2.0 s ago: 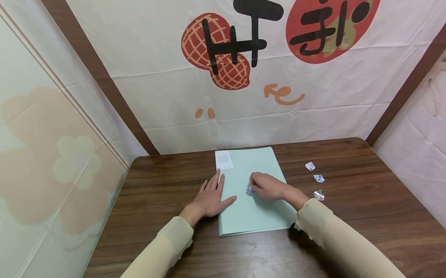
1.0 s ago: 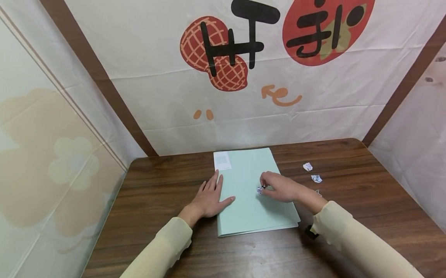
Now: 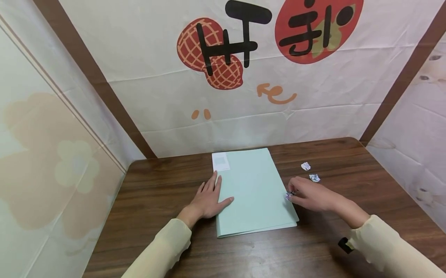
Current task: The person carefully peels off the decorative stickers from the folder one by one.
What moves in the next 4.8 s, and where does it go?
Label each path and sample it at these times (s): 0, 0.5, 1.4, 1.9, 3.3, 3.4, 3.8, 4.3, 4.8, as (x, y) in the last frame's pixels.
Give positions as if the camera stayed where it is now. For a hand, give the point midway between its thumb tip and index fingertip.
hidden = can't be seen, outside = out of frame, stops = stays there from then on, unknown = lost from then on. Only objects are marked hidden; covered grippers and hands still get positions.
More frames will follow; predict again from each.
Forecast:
purple cartoon sticker: (288, 196) (300, 196) (309, 205) (310, 206) (316, 213) (316, 213) hidden hidden hidden
right hand: (280, 195) (292, 195) (301, 203) (302, 204) (262, 179) (259, 178) (251, 177) (248, 185) (246, 191)

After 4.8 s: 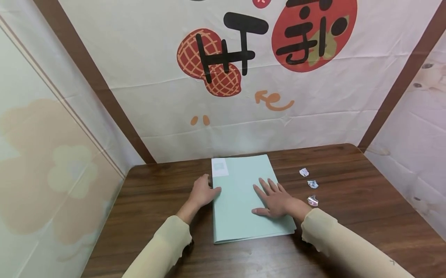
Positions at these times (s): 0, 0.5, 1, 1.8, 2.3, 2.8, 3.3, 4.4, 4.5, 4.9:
mint green folder: (248, 198) (248, 198) (247, 194) (247, 189) (249, 190) (249, 190) (247, 184) (248, 156) stops
left hand: (205, 181) (207, 182) (208, 183) (210, 174) (216, 170) (224, 166) (229, 160) (215, 169) (217, 170) (216, 172)
right hand: (243, 196) (243, 194) (243, 194) (239, 186) (221, 190) (220, 188) (230, 182) (253, 153) stops

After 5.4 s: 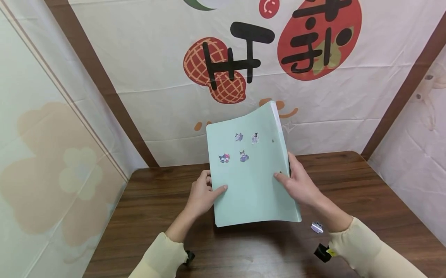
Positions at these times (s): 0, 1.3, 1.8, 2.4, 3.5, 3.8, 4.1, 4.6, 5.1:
mint green folder: (251, 168) (246, 191) (247, 202) stops
purple cartoon sticker with dark ears: (244, 157) (241, 178) (241, 188) stops
left hand: (212, 180) (208, 192) (208, 203) (208, 208) (220, 220) (221, 222) stops
right hand: (267, 160) (263, 184) (265, 193) (265, 196) (265, 194) (264, 190) (257, 178) (247, 174) (238, 181)

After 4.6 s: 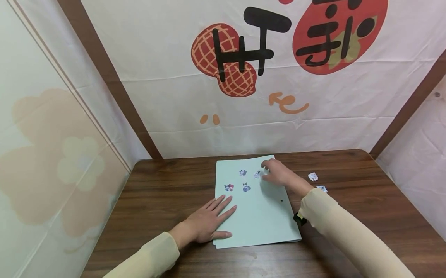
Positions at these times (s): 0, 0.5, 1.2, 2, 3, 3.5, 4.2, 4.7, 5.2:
right hand: (252, 171) (243, 177) (238, 181) stops

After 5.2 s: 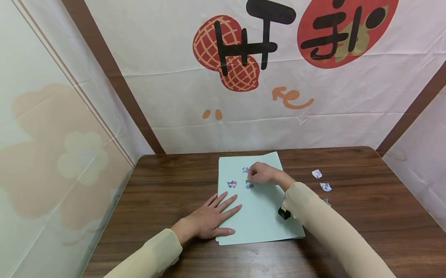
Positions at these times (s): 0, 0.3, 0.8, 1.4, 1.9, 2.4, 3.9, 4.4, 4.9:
purple cartoon sticker with dark ears: (249, 185) (250, 184) (249, 184) (249, 182) (249, 183) (249, 183) (272, 187) (287, 191) (299, 200)
right hand: (241, 179) (241, 179) (241, 179) (240, 176) (241, 177) (242, 178) (266, 183) (280, 187) (293, 196)

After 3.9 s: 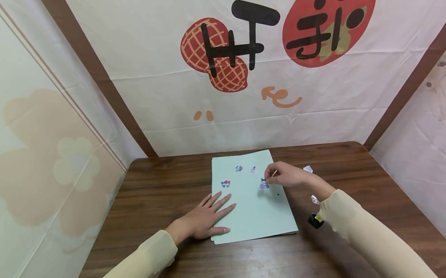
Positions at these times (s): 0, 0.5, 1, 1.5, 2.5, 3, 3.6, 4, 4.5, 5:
purple cartoon sticker with dark ears: (263, 185) (278, 188) (290, 196) (301, 207) (315, 237) (314, 240) stops
right hand: (257, 181) (271, 184) (284, 192) (294, 202) (306, 231) (302, 236) (302, 234) (301, 232) (293, 207) (274, 188)

